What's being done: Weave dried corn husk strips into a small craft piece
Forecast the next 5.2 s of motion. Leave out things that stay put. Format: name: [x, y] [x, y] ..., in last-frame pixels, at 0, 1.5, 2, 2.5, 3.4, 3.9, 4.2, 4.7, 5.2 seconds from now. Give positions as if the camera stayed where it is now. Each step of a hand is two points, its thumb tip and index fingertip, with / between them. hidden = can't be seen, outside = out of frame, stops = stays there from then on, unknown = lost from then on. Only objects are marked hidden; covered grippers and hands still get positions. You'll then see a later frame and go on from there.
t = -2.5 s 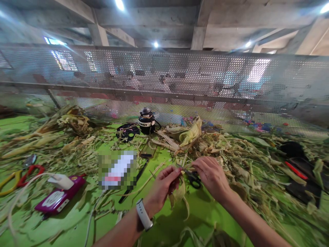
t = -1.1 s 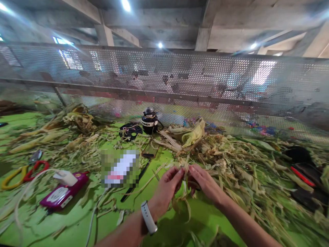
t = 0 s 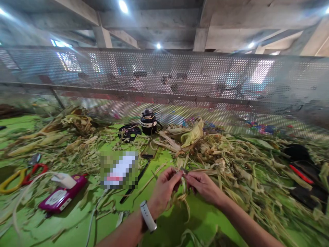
woven corn husk strip piece: [184, 180] [201, 205] [197, 207] [191, 186] [185, 183] [185, 185] [185, 183] [183, 182] [182, 184]
left hand: [185, 172]/[181, 178] [203, 206]/[199, 214] [199, 207]/[197, 216] [188, 183]/[188, 179] [185, 176]/[180, 171] [184, 179]/[179, 174] [182, 180]/[179, 174] [180, 184]/[178, 177] [176, 189]/[177, 180]
right hand: [184, 175]/[190, 190] [187, 182]/[186, 182] [186, 186]/[188, 192] [193, 170]/[194, 175] [190, 182]/[185, 176] [190, 186]/[186, 184] [190, 185]/[189, 179] [186, 184]/[183, 182] [185, 186]/[181, 187]

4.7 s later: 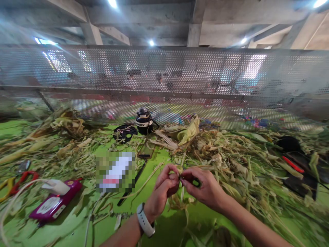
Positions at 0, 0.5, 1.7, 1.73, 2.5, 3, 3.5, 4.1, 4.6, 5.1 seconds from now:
woven corn husk strip piece: [181, 180] [180, 182] [183, 176] [183, 175] [183, 176] [185, 178] [185, 185] [182, 176] stops
left hand: [178, 182]/[176, 175] [174, 188]/[175, 178] [181, 173]/[180, 166] [181, 172]/[180, 166] [187, 175]/[180, 179] [188, 179]/[186, 180] [192, 187]/[185, 192] [182, 170]/[180, 176] [187, 176]/[184, 176] [182, 172]/[183, 173]
right hand: [184, 182]/[181, 180] [183, 183]/[179, 185] [187, 173]/[184, 174] [188, 173]/[184, 173] [189, 171]/[188, 174] [188, 174]/[190, 177] [186, 171]/[191, 181] [183, 175]/[186, 183] [187, 167]/[191, 179] [188, 163]/[192, 176]

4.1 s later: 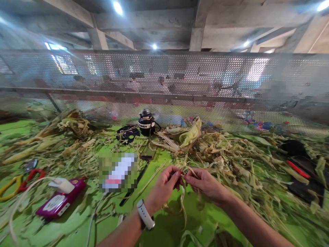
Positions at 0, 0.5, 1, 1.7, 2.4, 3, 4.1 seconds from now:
woven corn husk strip piece: [184, 178] [185, 179] [185, 176] [181, 178] [183, 182] [184, 174] [180, 167]
left hand: [184, 172]/[181, 177] [188, 177]/[186, 178] [184, 174]/[185, 174] [179, 171]/[180, 172] [180, 176]/[182, 177] [183, 170]/[183, 180] [175, 166]/[172, 162]
right hand: [184, 177]/[188, 185] [188, 169]/[193, 181] [190, 165]/[193, 178] [182, 177]/[182, 178] [186, 184]/[187, 184] [188, 167]/[188, 167] [172, 194]/[172, 177]

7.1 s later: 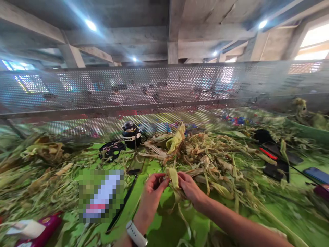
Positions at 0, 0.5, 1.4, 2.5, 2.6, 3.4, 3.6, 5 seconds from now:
woven corn husk strip piece: [172, 180] [172, 183] [167, 182] [172, 182] [170, 182] [169, 186] [170, 187] [175, 190]
left hand: [169, 179]/[166, 176] [169, 180]/[162, 174] [165, 177]/[164, 173] [169, 178]/[166, 172] [167, 177]/[165, 171] [169, 179]/[164, 174] [170, 179]/[166, 174] [177, 187]/[172, 182]
right hand: [170, 176]/[174, 182] [172, 184]/[175, 197] [166, 191]/[172, 197] [184, 162]/[178, 159] [182, 171]/[178, 155] [170, 195]/[169, 196] [171, 188]/[172, 193] [177, 177]/[173, 173]

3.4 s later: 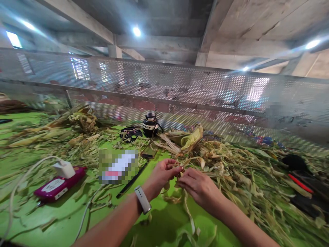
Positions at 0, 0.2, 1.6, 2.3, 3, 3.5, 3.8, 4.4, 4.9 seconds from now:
woven corn husk strip piece: [181, 176] [181, 176] [187, 180] [188, 181] [186, 176] [185, 176] [185, 174] [184, 176] [185, 180]
left hand: [183, 169]/[177, 164] [184, 169]/[179, 165] [190, 177]/[184, 173] [191, 181]/[186, 176] [189, 175]/[181, 166] [187, 172]/[179, 162] [188, 172]/[179, 160] [188, 173]/[180, 161] [189, 177]/[184, 164]
right hand: [181, 184]/[178, 185] [183, 177]/[183, 182] [193, 167]/[188, 164] [194, 171]/[189, 165] [189, 173]/[192, 169] [188, 177]/[190, 172] [190, 173]/[191, 168] [187, 177]/[184, 175] [188, 177]/[185, 179]

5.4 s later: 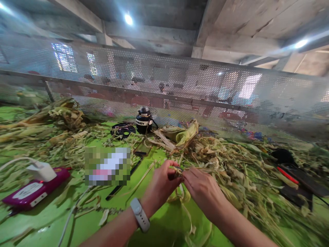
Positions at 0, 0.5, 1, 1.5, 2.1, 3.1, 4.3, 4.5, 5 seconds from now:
woven corn husk strip piece: [181, 177] [181, 179] [181, 175] [182, 175] [182, 177] [184, 178] [187, 186] stops
left hand: [186, 178]/[180, 169] [186, 179]/[180, 175] [186, 174]/[178, 170] [186, 174]/[178, 170] [184, 175]/[181, 171] [183, 181]/[187, 166] [188, 193]/[187, 163] [192, 196]/[189, 164] [192, 187]/[192, 188]
right hand: [187, 178]/[185, 186] [185, 177]/[183, 184] [185, 172]/[183, 168] [184, 174]/[182, 166] [184, 174]/[183, 175] [184, 175]/[184, 169] [180, 170]/[186, 177] [184, 164]/[187, 171] [193, 155]/[197, 166]

